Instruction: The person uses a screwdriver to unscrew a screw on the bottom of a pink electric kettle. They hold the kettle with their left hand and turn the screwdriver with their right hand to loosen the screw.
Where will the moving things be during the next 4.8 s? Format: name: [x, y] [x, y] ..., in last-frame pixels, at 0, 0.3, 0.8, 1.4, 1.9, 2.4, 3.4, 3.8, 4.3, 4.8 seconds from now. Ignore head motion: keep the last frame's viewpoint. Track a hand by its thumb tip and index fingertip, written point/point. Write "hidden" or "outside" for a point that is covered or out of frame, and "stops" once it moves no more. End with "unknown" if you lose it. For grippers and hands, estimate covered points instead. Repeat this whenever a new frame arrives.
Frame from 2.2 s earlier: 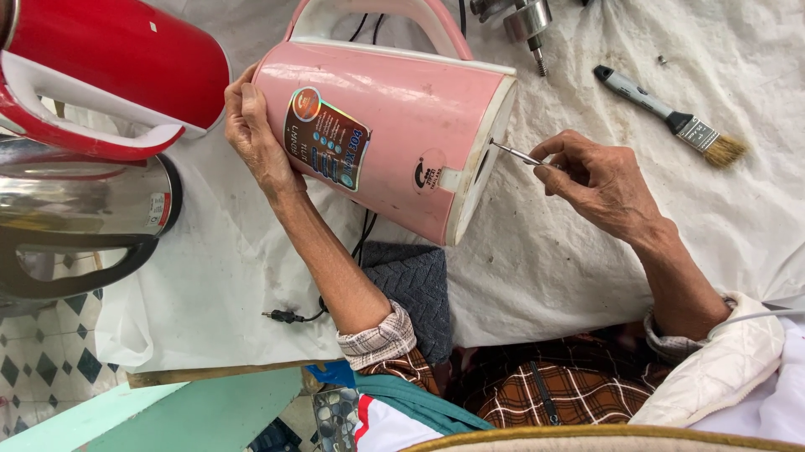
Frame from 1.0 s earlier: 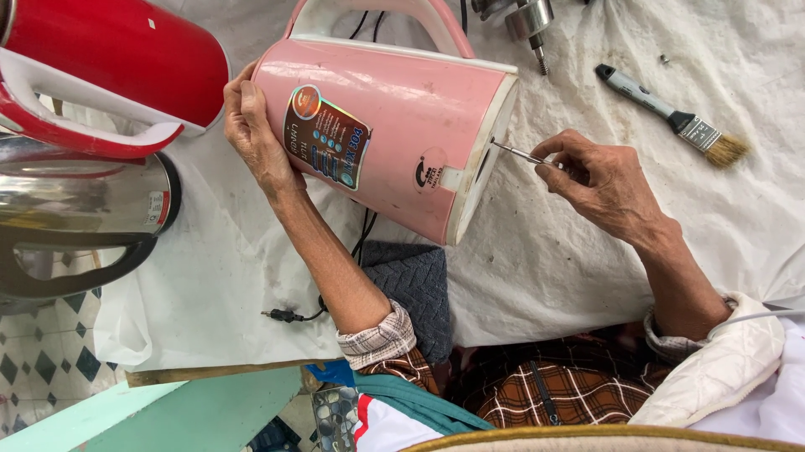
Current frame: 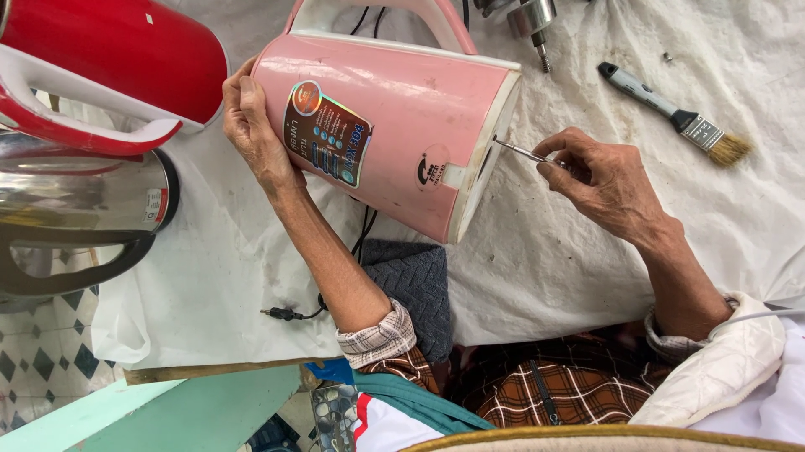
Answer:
right hand: [541, 177]/[537, 158] [542, 177]/[537, 158] [540, 174]/[537, 148] [541, 174]/[539, 144] [542, 170]/[543, 136] [543, 171]/[540, 149] stops

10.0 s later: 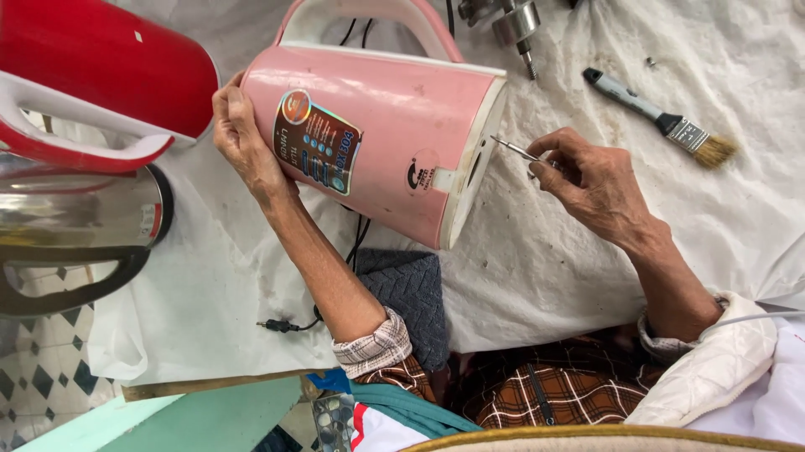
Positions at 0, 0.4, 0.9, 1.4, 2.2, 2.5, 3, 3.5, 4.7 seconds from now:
right hand: [534, 175]/[530, 155] [530, 166]/[526, 156] [528, 166]/[525, 158] [528, 167]/[526, 158] [528, 167]/[525, 155] [527, 165]/[525, 154] [538, 159]/[531, 154] [542, 175]/[531, 159] [533, 171]/[527, 157]

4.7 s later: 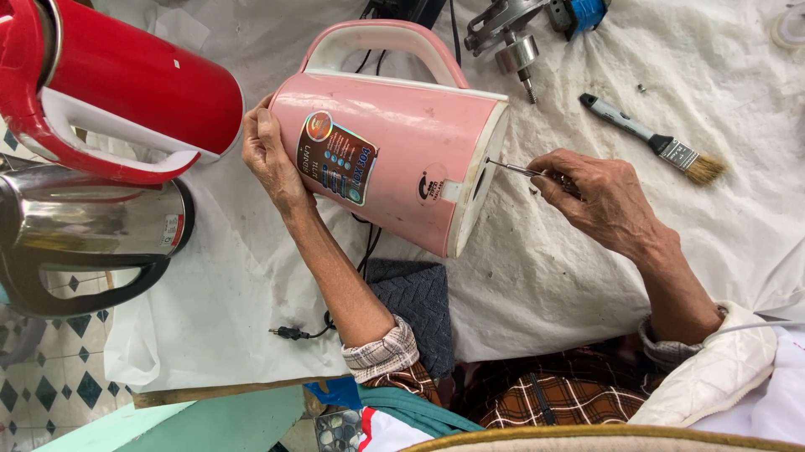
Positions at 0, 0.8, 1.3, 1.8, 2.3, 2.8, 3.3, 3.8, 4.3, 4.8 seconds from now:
metal screwdriver: [528, 173] [532, 174] [534, 181] [527, 187] stops
right hand: [537, 188]/[532, 175] [538, 179]/[531, 174] [540, 187]/[538, 183] [535, 190]/[533, 189] [531, 192]/[530, 190] [534, 191]/[531, 189] [530, 194]/[523, 193] stops

